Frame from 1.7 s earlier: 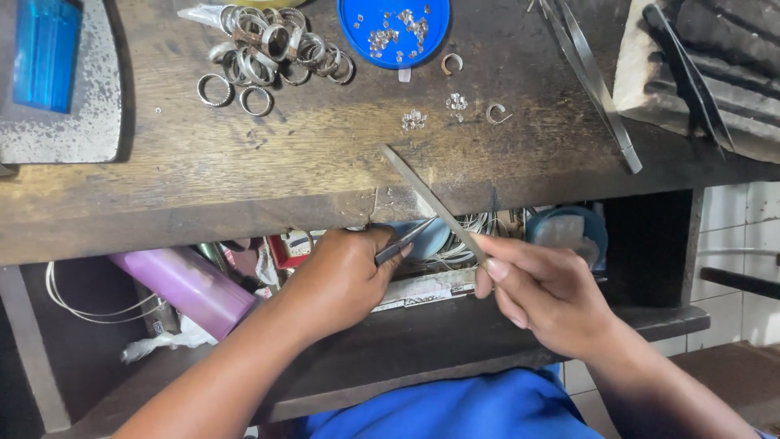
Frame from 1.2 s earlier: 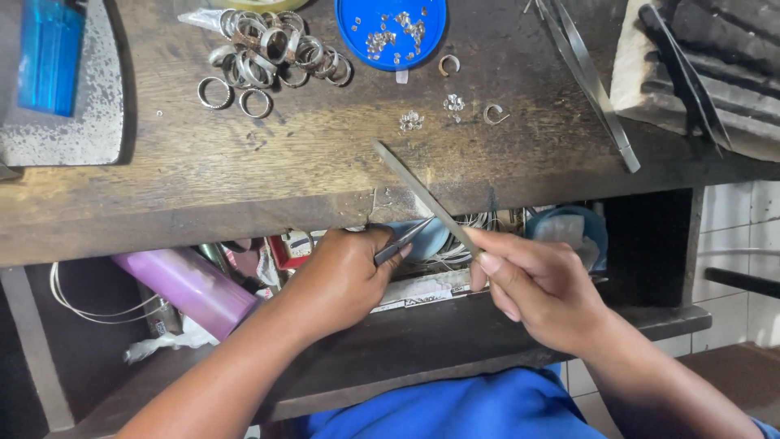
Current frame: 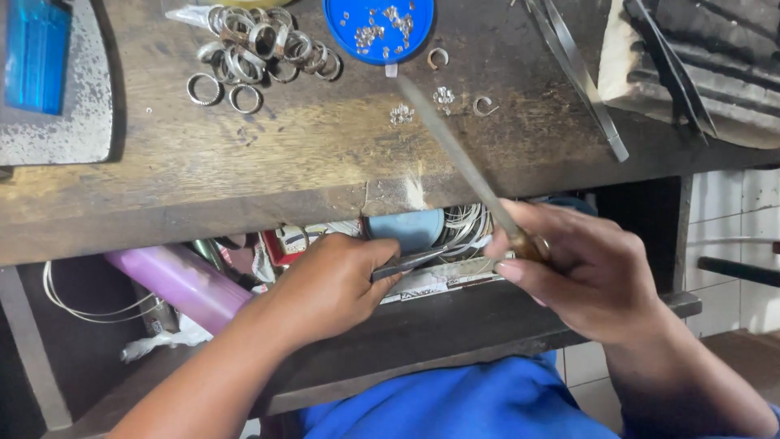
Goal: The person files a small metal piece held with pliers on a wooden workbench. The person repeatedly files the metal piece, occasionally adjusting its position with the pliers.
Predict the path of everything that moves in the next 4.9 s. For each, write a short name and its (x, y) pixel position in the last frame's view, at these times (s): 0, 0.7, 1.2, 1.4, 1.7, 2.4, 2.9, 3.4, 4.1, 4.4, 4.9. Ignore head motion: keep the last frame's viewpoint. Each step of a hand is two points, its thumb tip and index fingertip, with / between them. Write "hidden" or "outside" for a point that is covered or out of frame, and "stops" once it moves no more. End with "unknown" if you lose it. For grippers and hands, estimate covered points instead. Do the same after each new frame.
metal file with wooden handle: (480, 189) (428, 211) (425, 203) (426, 201) (467, 202) (462, 256) (471, 177) (434, 205) (430, 200) stops
needle-nose pliers: (397, 266) (397, 283) (397, 280) (397, 278) (384, 242) (395, 246) (387, 260) (394, 276) stops
tiny silver metal piece: hidden (449, 269) (450, 265) (451, 263) (423, 211) (429, 208) (430, 236) (447, 260) stops
left hand: (395, 276)/(373, 280) (414, 295)/(384, 295) (403, 292)/(387, 289) (401, 289)/(384, 289) (401, 243)/(370, 266) (405, 245)/(397, 261) (405, 266)/(378, 288) (414, 287)/(381, 293) stops
right hand: (501, 262)/(496, 242) (453, 270)/(461, 218) (450, 268)/(460, 212) (450, 267)/(458, 208) (493, 266)/(482, 208) (491, 299)/(471, 258) (490, 242)/(483, 187) (450, 260)/(457, 210) stops

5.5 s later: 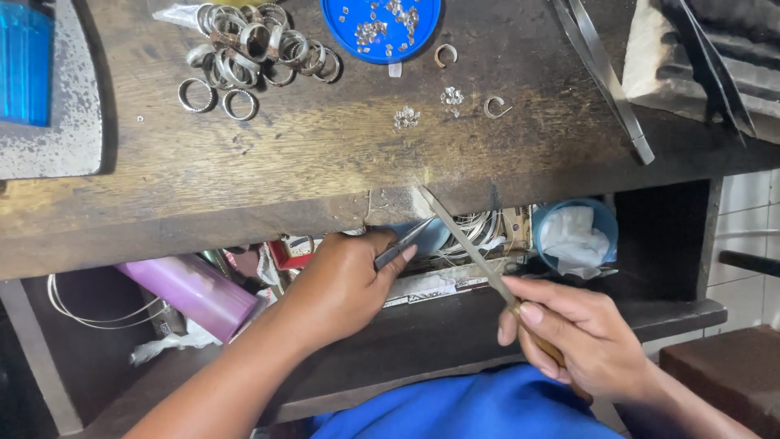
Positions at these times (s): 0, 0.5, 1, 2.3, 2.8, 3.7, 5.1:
metal file with wooden handle: (491, 276) (488, 272) (490, 273) (482, 258) (479, 257) (454, 185) (559, 89)
needle-nose pliers: (392, 252) (392, 251) (392, 251) (394, 251) (392, 251) (393, 270) (388, 289)
tiny silver metal piece: (436, 216) (435, 214) (435, 215) (436, 217) (436, 216) (442, 248) hidden
left hand: (408, 252)/(388, 273) (408, 251)/(387, 276) (407, 252)/(388, 280) (409, 253)/(384, 276) (409, 253)/(390, 276) (395, 281)/(372, 280) (418, 293)/(407, 292)
right hand: (531, 315)/(505, 275) (523, 309)/(501, 273) (525, 309)/(502, 272) (516, 292)/(489, 256) (510, 295)/(482, 258) (487, 258)/(479, 188) (544, 156)/(541, 87)

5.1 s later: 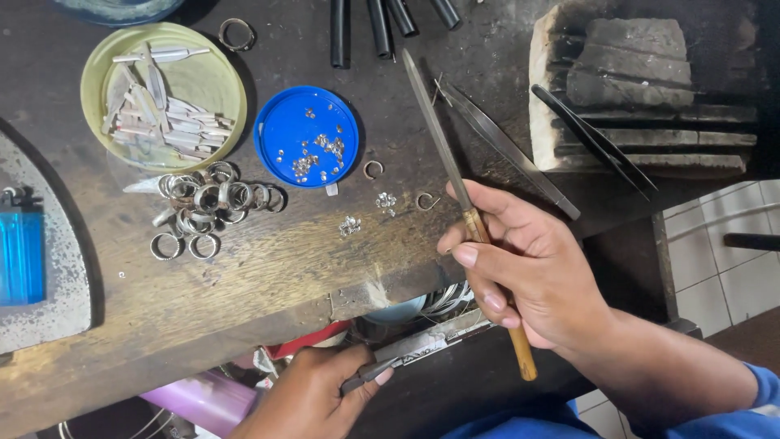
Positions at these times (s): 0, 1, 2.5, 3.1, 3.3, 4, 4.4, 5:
metal file with wooden handle: (461, 195) (467, 193) (484, 206) (479, 213) (477, 219) (469, 224) (465, 233) (460, 239)
needle-nose pliers: (361, 377) (358, 367) (425, 326) (415, 349) (415, 352) (412, 352) (410, 357) (409, 360)
tiny silver metal piece: hidden hidden (457, 281) (460, 300) (462, 305) (466, 307) (462, 317) (458, 323)
left hand: (387, 378)/(380, 375) (393, 360)/(391, 363) (435, 335)/(414, 337) (436, 353)/(405, 377) (439, 358)/(405, 382) (428, 362)/(398, 370) (425, 365)/(392, 378) (427, 369)/(391, 378)
right hand: (459, 253)/(448, 192) (464, 246)/(449, 188) (472, 276)/(462, 200) (471, 309)/(476, 224) (472, 319)/(484, 233) (469, 329)/(473, 234) (467, 331)/(469, 246) (465, 332)/(464, 250)

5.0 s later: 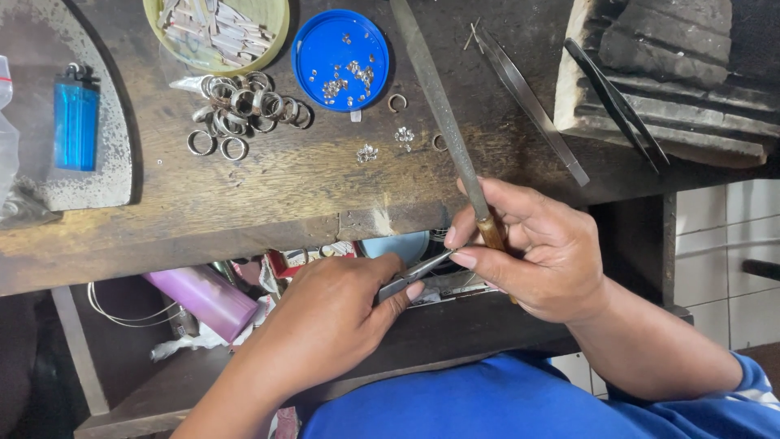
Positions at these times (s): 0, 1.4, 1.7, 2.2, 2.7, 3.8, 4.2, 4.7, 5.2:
metal file with wooden handle: (467, 171) (431, 281) (428, 284) (429, 282) (440, 275) (435, 231) (397, 238) (389, 243) (414, 222)
needle-nose pliers: (402, 282) (375, 267) (373, 267) (372, 267) (371, 268) (364, 267) (369, 302) (369, 311) (361, 288)
tiny silver metal piece: (452, 251) (396, 229) (396, 230) (395, 229) (393, 229) (391, 230) (413, 281) (414, 294) (398, 260)
left hand: (417, 290)/(383, 295) (389, 269)/(378, 263) (386, 268)/(378, 293) (388, 268)/(380, 298) (385, 269)/(385, 294) (382, 271)/(366, 303) (390, 311)/(361, 324) (391, 321)/(363, 327) (381, 289)/(361, 306)
right hand: (457, 258)/(469, 180) (458, 312)/(435, 275) (456, 321)/(437, 283) (454, 318)/(435, 280) (465, 312)/(447, 274) (471, 281)/(444, 245) (426, 299)/(419, 240) (416, 298)/(411, 250) (431, 279)/(433, 224)

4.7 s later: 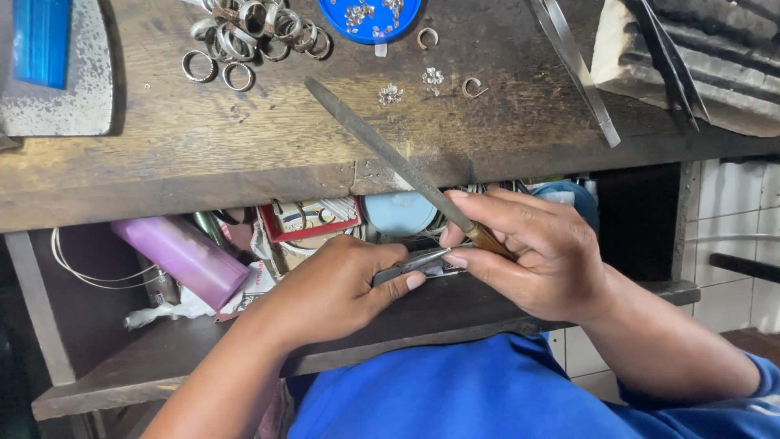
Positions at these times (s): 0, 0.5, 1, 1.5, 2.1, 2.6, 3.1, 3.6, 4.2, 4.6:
metal file with wooden handle: (429, 189) (455, 169) (489, 242) (486, 235) (504, 233) (486, 237) (504, 238) (472, 224) (438, 151) (442, 164)
needle-nose pliers: (395, 270) (382, 247) (380, 225) (381, 224) (380, 224) (381, 226) (381, 225) (381, 225) (391, 240) (401, 249)
tiny silver metal piece: (450, 249) (425, 217) (416, 192) (421, 191) (418, 190) (421, 191) (420, 190) (420, 189) (434, 211) hidden
left hand: (420, 280)/(386, 287) (406, 248)/(382, 267) (395, 223)/(379, 250) (393, 223)/(381, 246) (392, 223)/(388, 240) (395, 225)/(392, 238) (395, 223)/(387, 247) (396, 223)/(391, 239) (417, 242)/(383, 266) (428, 254)/(394, 275)
right hand: (453, 253)/(460, 194) (468, 235)/(479, 170) (525, 271)/(500, 236) (521, 262)/(493, 227) (535, 261)/(508, 227) (518, 263)/(492, 230) (535, 265)/(508, 230) (507, 250)/(481, 218) (462, 216)/(447, 150) (454, 222)/(442, 147)

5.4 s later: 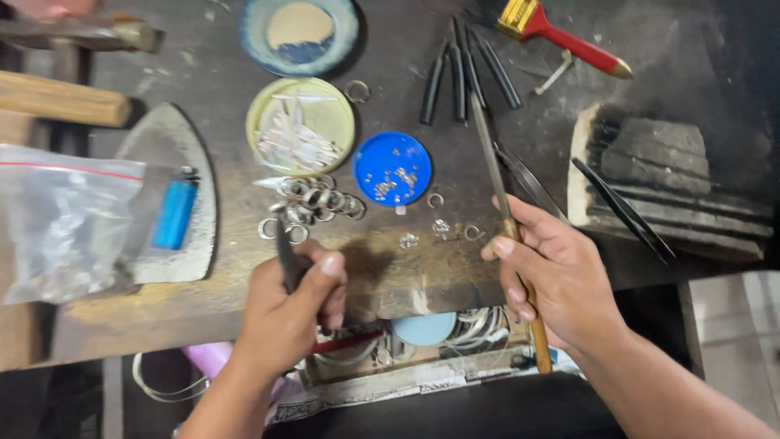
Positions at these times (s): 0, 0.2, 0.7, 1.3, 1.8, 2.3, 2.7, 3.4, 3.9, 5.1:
metal file with wooden handle: (502, 205) (505, 202) (507, 206) (498, 207) (435, 201) (441, 195) (485, 210) stops
needle-nose pliers: (288, 262) (276, 268) (284, 257) (274, 262) (265, 268) (262, 269) (277, 280) (405, 280) (412, 278) (360, 296)
left hand: (337, 259)/(333, 290) (327, 267)/(323, 298) (334, 261)/(339, 286) (327, 267)/(328, 290) (320, 276)/(317, 302) (315, 276)/(312, 301) (330, 280)/(330, 309) (394, 294)/(388, 284) (401, 289)/(386, 284) (382, 294)/(381, 289)
right hand: (498, 243)/(492, 205) (502, 241)/(496, 201) (504, 251)/(501, 196) (490, 257)/(498, 195) (430, 259)/(444, 186) (434, 242)/(449, 176) (485, 257)/(489, 199) (493, 252)/(496, 193) stops

